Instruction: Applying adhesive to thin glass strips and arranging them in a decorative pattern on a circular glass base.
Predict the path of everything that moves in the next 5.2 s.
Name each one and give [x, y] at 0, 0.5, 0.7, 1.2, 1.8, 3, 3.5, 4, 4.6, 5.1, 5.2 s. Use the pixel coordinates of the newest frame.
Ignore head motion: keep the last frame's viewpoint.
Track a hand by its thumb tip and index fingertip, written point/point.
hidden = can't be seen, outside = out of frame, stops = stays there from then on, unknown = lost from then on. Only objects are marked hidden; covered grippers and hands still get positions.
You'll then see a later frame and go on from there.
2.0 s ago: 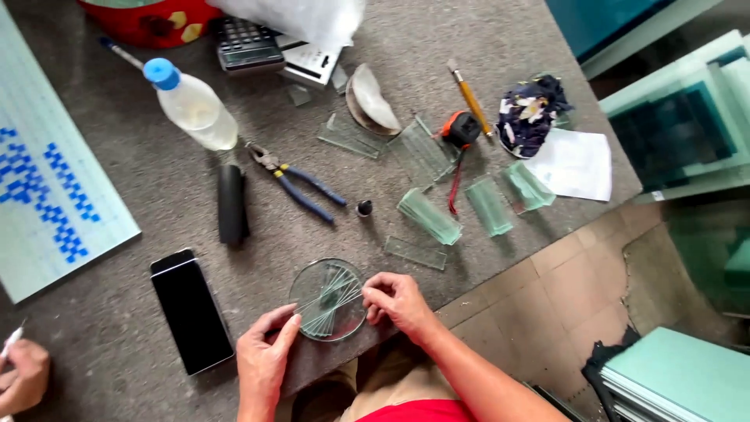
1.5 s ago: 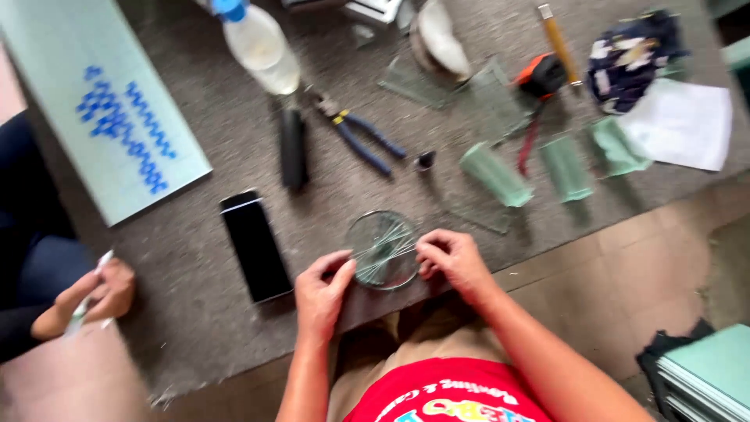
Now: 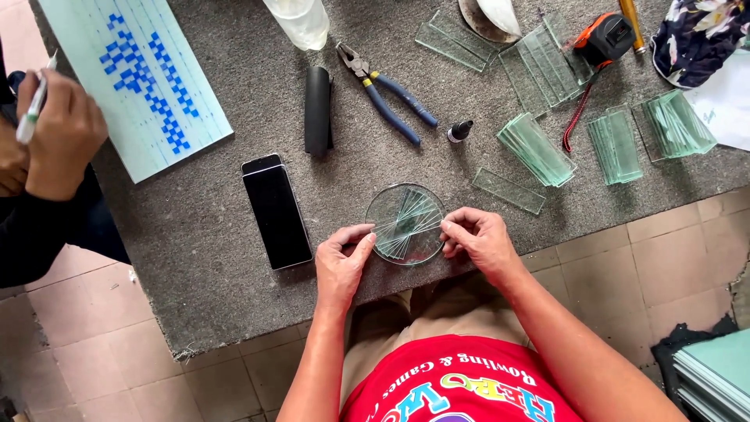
left hand: [377, 236]/[374, 225] [377, 237]/[376, 226] [374, 239]/[375, 231] [367, 235]/[371, 227] [349, 230]/[353, 221] unknown
right hand: [442, 224]/[440, 227] [443, 223]/[442, 228] [441, 227]/[442, 233] [445, 223]/[445, 229] outside outside outside outside [490, 231]/[487, 230] [453, 217]/[452, 219] [450, 216]/[450, 218]

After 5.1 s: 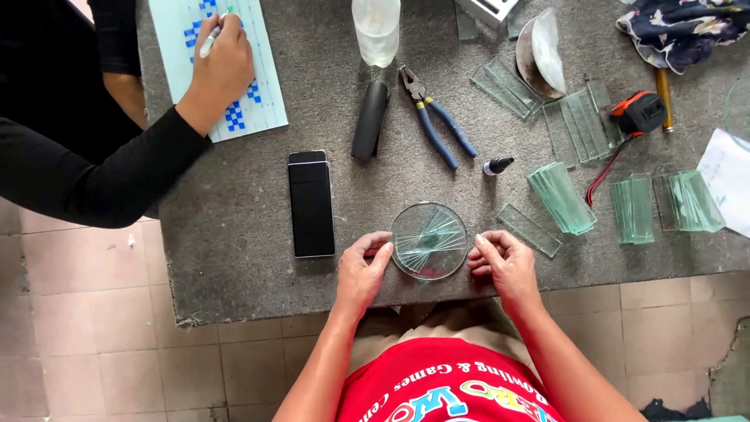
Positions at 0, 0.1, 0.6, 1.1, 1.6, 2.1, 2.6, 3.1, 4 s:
left hand: [392, 246]/[392, 234] [393, 244]/[392, 232] [403, 246]/[400, 235] [403, 246]/[402, 240] [406, 247]/[400, 236] [401, 242]/[401, 236] [397, 241]/[401, 237] [407, 248]/[403, 240] [406, 248]/[402, 243]
right hand: [479, 238]/[476, 240] [475, 236]/[474, 239] [475, 242]/[473, 240] [471, 243]/[470, 246] [466, 245]/[463, 244] [474, 240]/[465, 245] [474, 240]/[464, 245] [467, 241]/[463, 244] [463, 240]/[463, 246]

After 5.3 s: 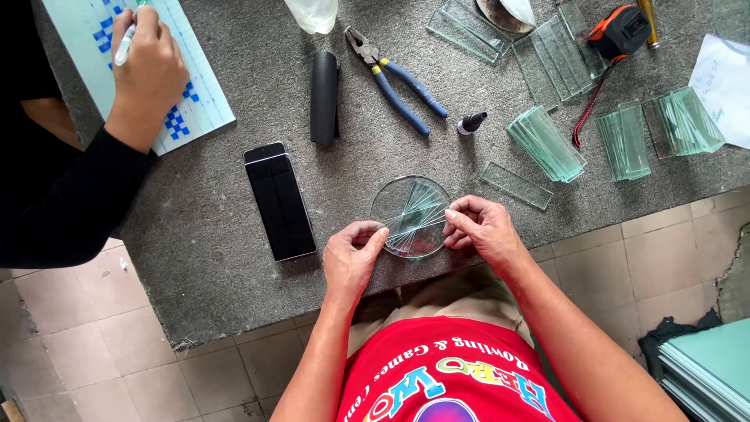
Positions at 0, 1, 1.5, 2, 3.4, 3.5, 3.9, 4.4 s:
left hand: [387, 232]/[382, 228] [388, 232]/[383, 227] [388, 232]/[383, 227] [387, 232]/[382, 226] [369, 221]/[377, 226] [369, 221]/[379, 226] [375, 222]/[380, 223] [381, 228]/[380, 223]

